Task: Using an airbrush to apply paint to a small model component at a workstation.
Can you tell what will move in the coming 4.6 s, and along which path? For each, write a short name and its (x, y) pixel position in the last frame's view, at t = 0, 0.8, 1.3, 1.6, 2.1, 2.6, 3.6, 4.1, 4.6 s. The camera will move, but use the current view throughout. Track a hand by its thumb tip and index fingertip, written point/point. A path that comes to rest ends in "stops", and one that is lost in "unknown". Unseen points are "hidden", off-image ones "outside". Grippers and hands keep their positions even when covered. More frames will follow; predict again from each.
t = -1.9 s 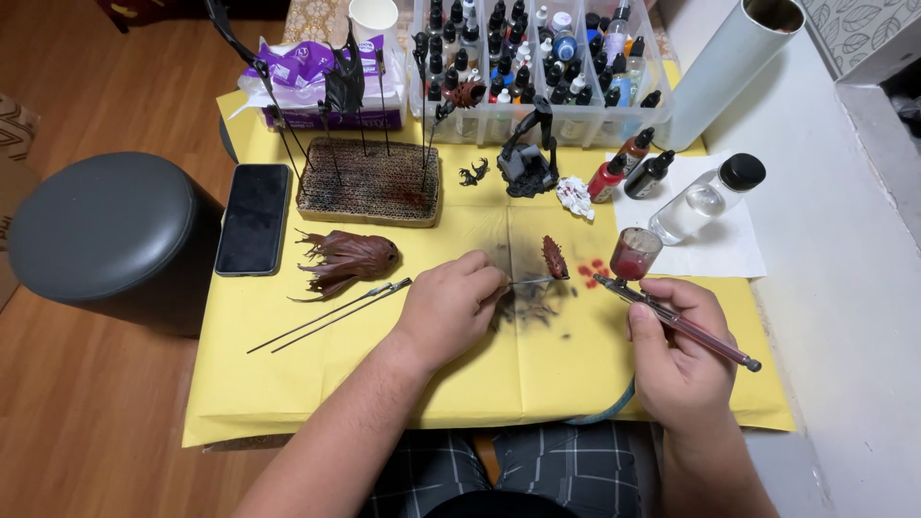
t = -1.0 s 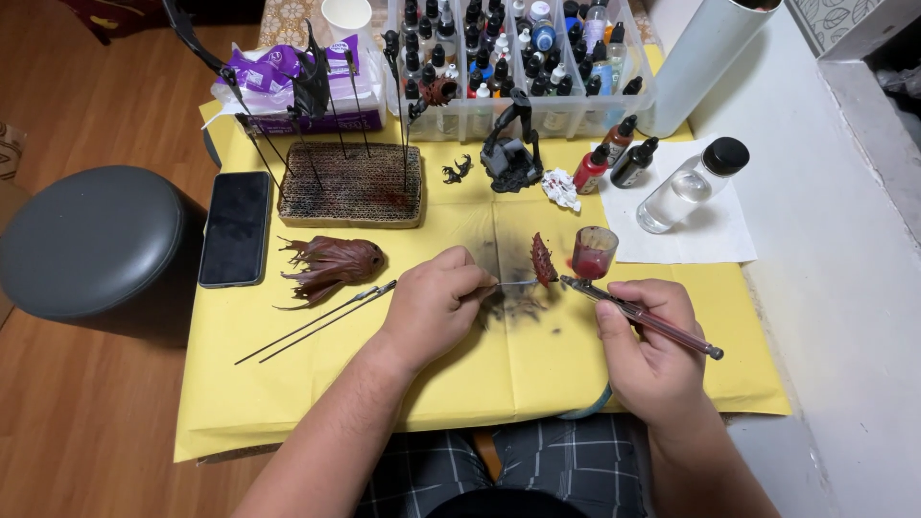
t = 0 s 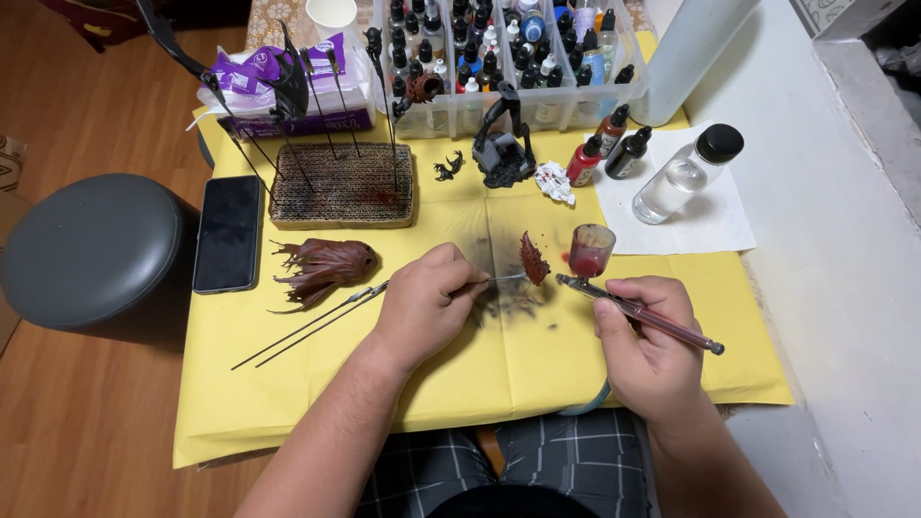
airbrush with red paint cup: (623, 304) (646, 323) (629, 318) (626, 311) (610, 316) (605, 309) (590, 311) (581, 310) (634, 312)
small dark red model part on a clip stick: (534, 260) (538, 284) (534, 283) (534, 286) (537, 291) (525, 285) (511, 287) (508, 287) (527, 280)
left hand: (478, 282)/(483, 279) (474, 277)/(467, 288) (469, 276)/(474, 275) (470, 277)/(475, 275) (471, 280)/(473, 282) (457, 295)/(460, 295) (459, 292)/(460, 293) (462, 290)/(460, 293) (463, 275)/(471, 276)
right hand: (606, 299)/(612, 286) (625, 321)/(631, 299) (609, 316)/(617, 295) (605, 311)/(617, 297) (593, 309)/(604, 297) (590, 312)/(598, 291) (572, 307)/(579, 284) (564, 307)/(576, 292) (616, 306)/(625, 289)

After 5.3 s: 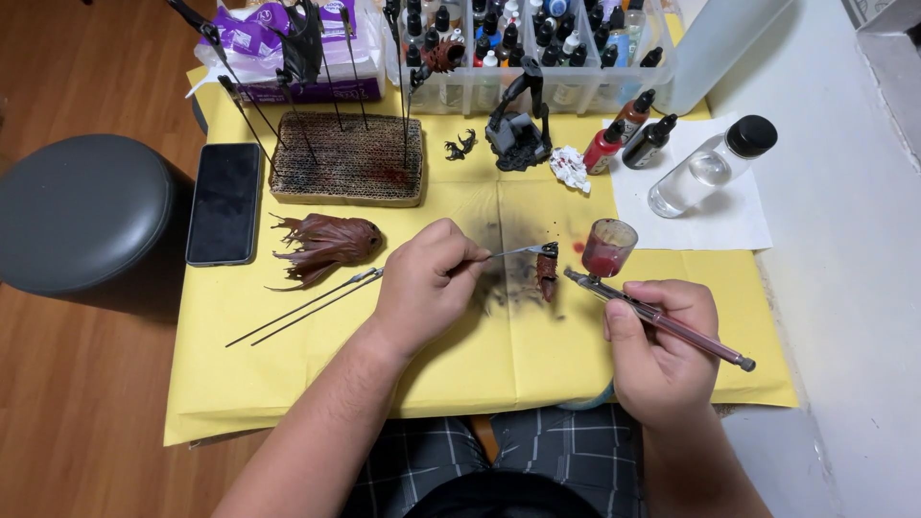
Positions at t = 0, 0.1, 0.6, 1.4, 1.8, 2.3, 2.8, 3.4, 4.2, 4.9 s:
airbrush with red paint cup: (640, 308) (642, 307) (642, 306) (619, 311) (626, 299) (606, 295) (599, 293) (614, 301) (611, 307) (609, 308)
small dark red model part on a clip stick: (547, 270) (547, 270) (545, 267) (544, 266) (538, 262) (521, 272) hidden hidden hidden hidden
left hand: (479, 260)/(483, 260) (478, 260)/(483, 261) (475, 262)/(481, 260) (475, 261)/(482, 262) (474, 260)/(479, 259) (482, 270)/(483, 283) (503, 267)/(512, 270) (510, 266)/(518, 269) stops
right hand: (618, 305)/(634, 293) (620, 304)/(636, 293) (622, 304)/(630, 283) (598, 307)/(612, 291) (610, 286)/(614, 269) (589, 285)/(592, 265) (574, 286)/(583, 267) (593, 296)/(606, 282) (585, 299)/(601, 284) (586, 299)/(599, 277)

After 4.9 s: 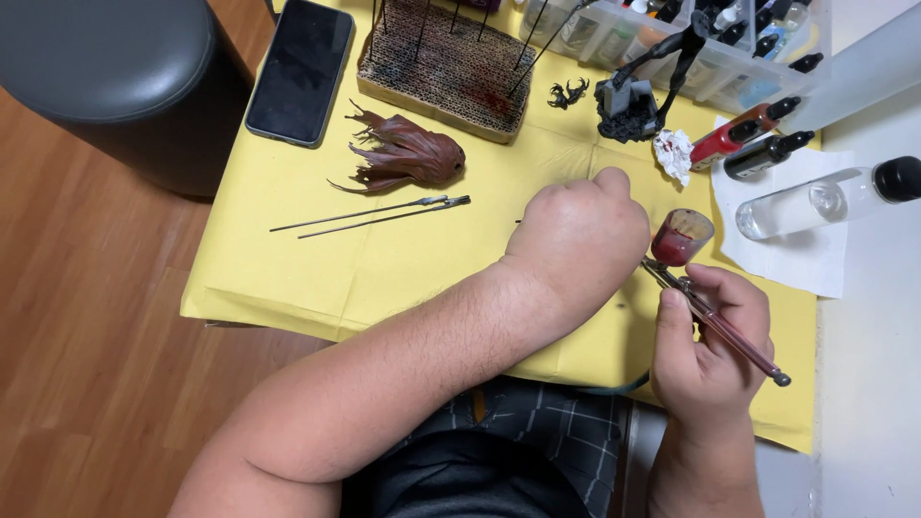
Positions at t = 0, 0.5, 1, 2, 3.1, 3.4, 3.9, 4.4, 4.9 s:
airbrush with red paint cup: (699, 308) (685, 304) (689, 315) (710, 303) (748, 303) (742, 287) (741, 313) (714, 305) (795, 350)
small dark red model part on a clip stick: hidden hidden hidden (650, 224) (641, 224) (638, 230) (634, 231) (631, 233) (649, 243)
left hand: (598, 234)/(606, 236) (589, 223)/(597, 228) (586, 222)/(597, 223) (585, 230)/(599, 238) (568, 224)/(569, 236) (564, 229)/(568, 240) (552, 236)/(571, 228) (556, 232)/(574, 228) (581, 217)/(581, 218)
right hand: (676, 292)/(699, 273) (662, 291)/(682, 279) (670, 304)/(693, 294) (693, 293)/(717, 280) (727, 279)/(745, 264) (728, 267)/(743, 253) (721, 296)/(742, 277) (693, 295)/(712, 283) (773, 331)/(802, 318)

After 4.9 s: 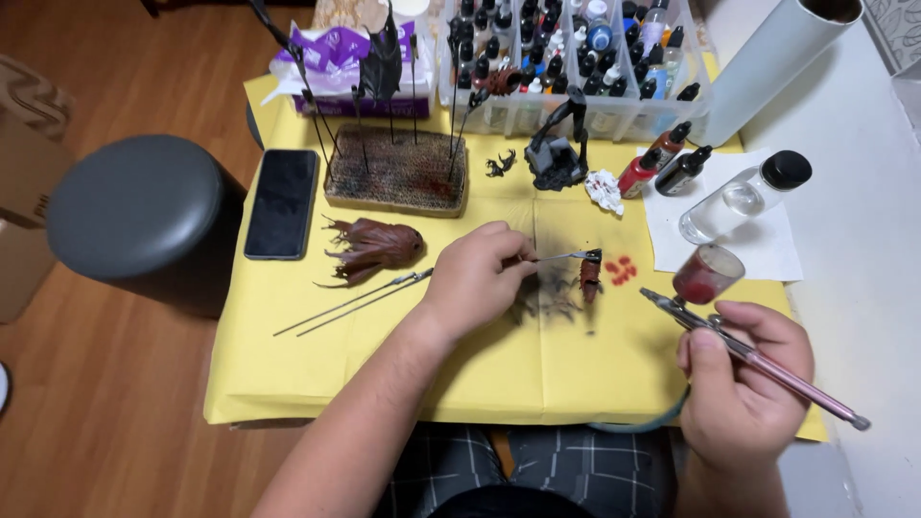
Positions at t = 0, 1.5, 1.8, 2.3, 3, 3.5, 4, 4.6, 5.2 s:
airbrush with red paint cup: (727, 342) (672, 321) (675, 326) (678, 332) (694, 344) (717, 332) (699, 322) (699, 317) (713, 309)
small dark red model part on a clip stick: (590, 275) (572, 264) (573, 262) (573, 263) (567, 254) (559, 246) (566, 247) (588, 241) (574, 217)
left hand: (527, 266)/(528, 267) (546, 244)/(551, 242) (546, 243)/(549, 242) (547, 244)/(550, 242) (542, 243)/(546, 240) (544, 257)/(548, 258) (552, 263)/(552, 264) (551, 251)/(550, 252) (525, 262)/(525, 269)
right hand: (704, 330)/(724, 313) (644, 319)/(660, 297) (647, 320)/(666, 298) (652, 328)/(668, 306) (664, 334)/(680, 305) (687, 324)/(701, 293) (671, 316)/(694, 296) (672, 310)/(682, 285) (693, 303)/(709, 287)

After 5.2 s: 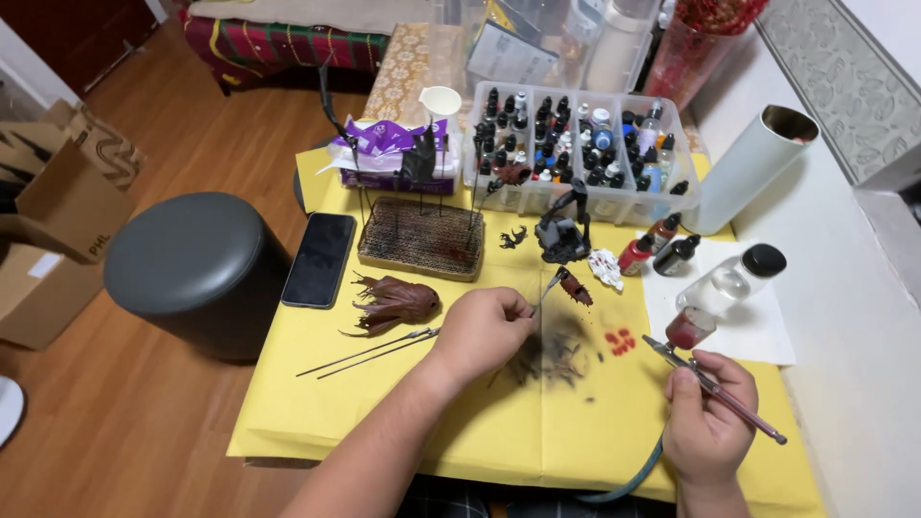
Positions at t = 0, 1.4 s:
small dark red model part on a clip stick: (574, 286) (585, 314)
left hand: (530, 323)/(529, 330) (534, 338)/(532, 348)

